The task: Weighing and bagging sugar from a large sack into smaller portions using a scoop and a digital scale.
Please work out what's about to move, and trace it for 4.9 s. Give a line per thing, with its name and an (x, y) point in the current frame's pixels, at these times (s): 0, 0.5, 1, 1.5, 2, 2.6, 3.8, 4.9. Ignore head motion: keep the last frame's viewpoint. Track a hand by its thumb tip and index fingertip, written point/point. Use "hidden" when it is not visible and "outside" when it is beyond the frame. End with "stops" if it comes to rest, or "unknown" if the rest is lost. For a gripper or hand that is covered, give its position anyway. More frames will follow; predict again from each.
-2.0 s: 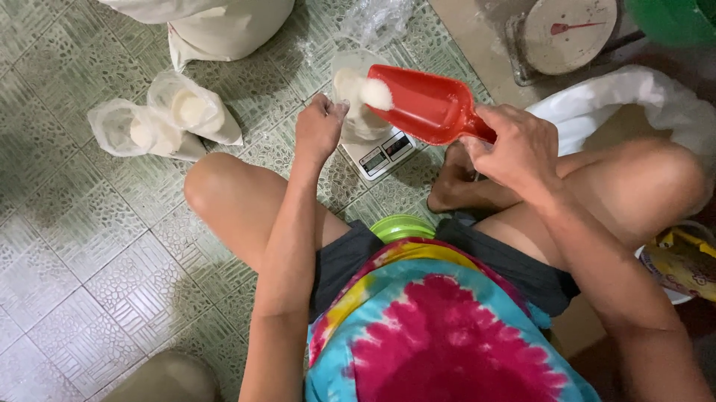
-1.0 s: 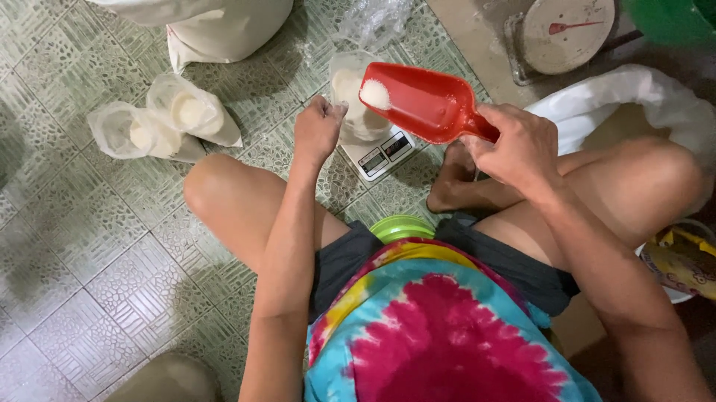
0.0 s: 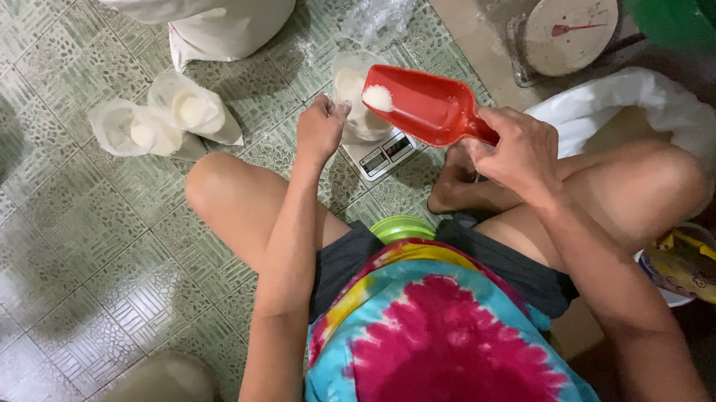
red plastic scoop: (423, 106) (431, 98) (674, 69) (692, 177) (595, 157) stops
clear plastic bag of sugar: (357, 95) (358, 95) (365, 104) (361, 99) (361, 103) (336, 100) (223, 71) (223, 71)
clear plastic bag: (375, 19) (375, 19) (375, 19) (375, 19) (375, 19) (375, 19) (375, 19) (366, 55)
left hand: (346, 106)/(336, 119) (346, 105)/(335, 116) (345, 104)/(322, 100) (344, 105)/(317, 100) (344, 112)/(328, 121) (296, 99)/(305, 103) (170, 40)/(166, 56) outside
right hand: (470, 149)/(477, 115) (479, 142)/(488, 109) (669, 133)/(696, 104) (663, 230)/(687, 222) (707, 80)/(693, 77) (356, 74)/(372, 80) (313, 4)/(320, 15) (406, 60)/(428, 41)

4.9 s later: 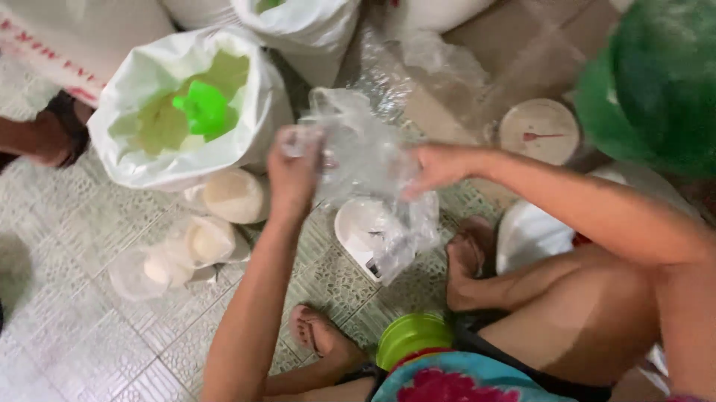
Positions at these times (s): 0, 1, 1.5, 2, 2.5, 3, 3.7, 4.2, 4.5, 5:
red plastic scoop: (581, 240) (581, 240) (581, 240) (581, 240) (581, 240) (589, 250) (588, 263) (588, 237) (604, 241) (600, 265)
clear plastic bag: (364, 168) (403, 148) (438, 258) (455, 258) (464, 261) (467, 266) (471, 274) (458, 273) (452, 248) (521, 225)
large white sugar sack: (565, 223) (565, 223) (589, 254) (614, 267) (665, 278) (675, 290) (675, 280) (667, 268) (660, 269) outside
left hand: (321, 132)/(315, 134) (421, 151)/(412, 166) (528, 245)/(490, 217) (543, 243)/(534, 222) (562, 251)/(554, 228) (574, 264)/(557, 236) (597, 267)/(575, 239) (585, 260)/(564, 231) (562, 227)/(542, 214) (651, 240)/(660, 220)
right hand: (403, 195)/(420, 177) (597, 279)/(627, 272) (644, 277)/(657, 281) (632, 287)/(657, 269) (676, 277)/(689, 283) (580, 277)/(584, 274) (576, 292)/(586, 280) (573, 250)/(565, 253) (578, 264)/(578, 261) (572, 302)/(581, 296)

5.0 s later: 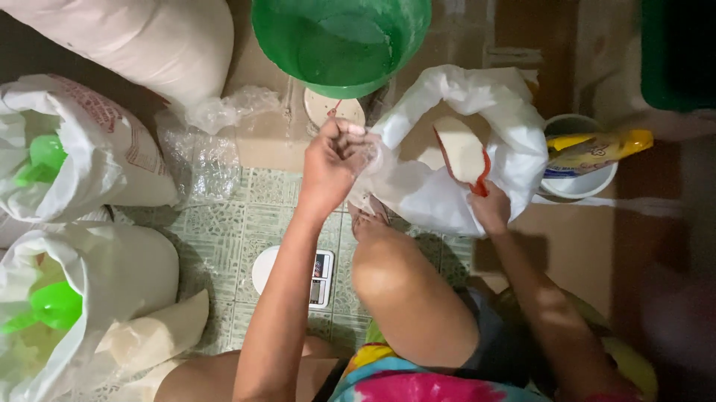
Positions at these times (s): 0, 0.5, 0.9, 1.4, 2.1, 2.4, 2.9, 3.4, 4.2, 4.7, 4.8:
red plastic scoop: (462, 154) (471, 166) (473, 168) (474, 168) (502, 161) (507, 159) (518, 158) (516, 154) (461, 102) (431, 186) (428, 179)
clear plastic bag: (373, 179) (350, 139) (340, 152) (354, 139) (368, 124) (359, 128) (393, 114) (414, 120) (370, 117) (285, 164) (275, 177)
left hand: (369, 151)/(360, 133) (318, 95)/(315, 91) (302, 118)/(303, 94) (333, 134)/(342, 128) (414, 141)/(420, 128) (420, 128)/(421, 127) (424, 140)/(425, 133) (481, 161)/(488, 146) (367, 125)/(358, 72) (268, 190)/(244, 138) (262, 199)/(239, 155)
right hand: (469, 198)/(476, 186) (478, 210)/(484, 197) (482, 213)/(492, 197) (485, 215)/(494, 198) (522, 219)/(525, 194) (536, 214)/(537, 187) (549, 212)/(549, 186) (536, 195)/(537, 167) (559, 120)/(546, 98) (446, 206)/(456, 208) (448, 198)/(458, 202)

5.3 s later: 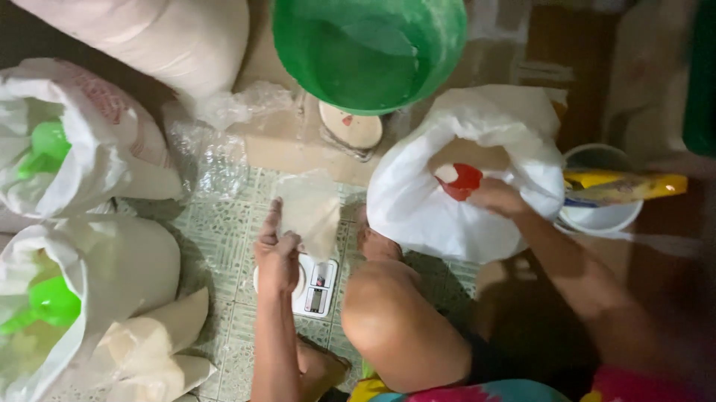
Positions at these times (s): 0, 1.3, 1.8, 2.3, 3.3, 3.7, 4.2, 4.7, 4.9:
red plastic scoop: (460, 180) (500, 137) (489, 133) (457, 150) (464, 157) (474, 167) (508, 160) (530, 151) (504, 157)
clear plastic bag: (308, 212) (322, 214) (327, 209) (329, 209) (334, 212) (343, 194) (401, 159) (420, 148) (420, 152)
left hand: (295, 240)/(272, 204) (313, 246)/(299, 213) (316, 243)/(305, 213) (316, 240)/(306, 209) (317, 239)/(302, 203) (324, 220)/(315, 172) (374, 194)/(365, 129) (402, 185)/(398, 141) (409, 188)/(405, 143)
right hand: (471, 200)/(481, 205) (502, 139)/(503, 137) (484, 132)/(491, 120) (465, 183)/(467, 165) (465, 192)/(476, 194) (480, 205)/(486, 207) (523, 208)/(533, 203) (578, 209)/(587, 179) (566, 204)/(568, 181)

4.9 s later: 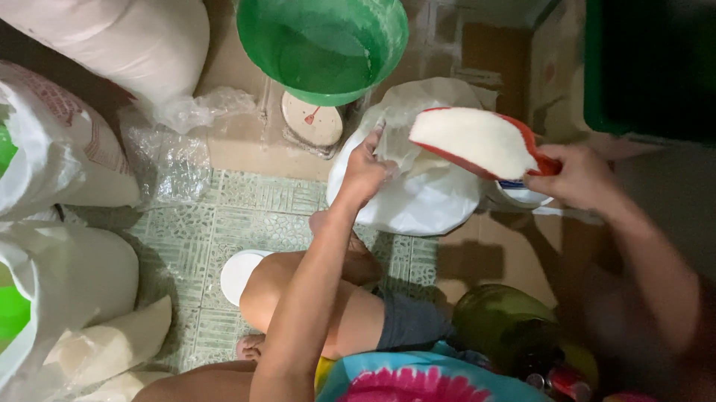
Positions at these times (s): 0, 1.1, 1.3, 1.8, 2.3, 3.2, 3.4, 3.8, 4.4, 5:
red plastic scoop: (475, 143) (448, 153) (462, 137) (425, 147) (424, 147) (430, 162) (443, 164) (451, 157) (372, 153) (441, 154)
clear plastic bag: (399, 136) (378, 138) (373, 135) (372, 133) (388, 139) (376, 145) (377, 147) (385, 151) (376, 166) (380, 155)
left hand: (390, 170)/(386, 129) (369, 161)/(352, 130) (363, 160)/(346, 128) (364, 154)/(345, 127) (382, 168)/(370, 145) (366, 167)/(354, 142) (370, 171)/(358, 144) (377, 177)/(369, 148) (374, 177)/(365, 152) (368, 178)/(374, 157)
right hand: (532, 183)/(532, 163) (467, 183)/(471, 177) (467, 158)/(473, 152) (440, 179)/(440, 158) (423, 168)/(423, 163) (441, 204)/(442, 201) (460, 209)/(460, 202) (503, 200)/(499, 172) (384, 158)/(398, 151) (461, 181)/(467, 173)

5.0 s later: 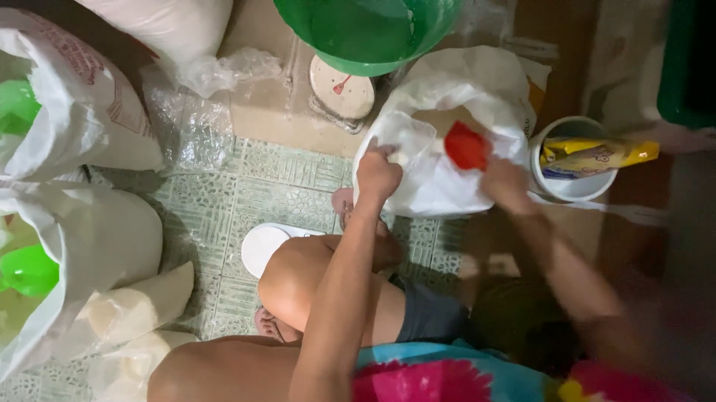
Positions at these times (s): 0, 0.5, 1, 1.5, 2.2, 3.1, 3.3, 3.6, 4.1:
red plastic scoop: (467, 147) (459, 139) (452, 132) (458, 132) (442, 142) (450, 146) (457, 149) (472, 156) (480, 157)
left hand: (391, 172)/(398, 148) (386, 172)/(376, 150) (389, 165)/(376, 144) (407, 179)/(382, 140) (385, 169)/(378, 146) (390, 176)/(378, 147) (389, 179)/(379, 148) (390, 180)/(383, 152) (396, 184)/(387, 153)
right hand: (487, 177)/(493, 168) (486, 131)/(490, 130) (478, 151)/(472, 137) (463, 164)/(466, 145) (450, 160)/(450, 156) (460, 173)/(461, 174) (465, 182)/(464, 181) (488, 194)/(489, 189) (526, 194)/(520, 186)

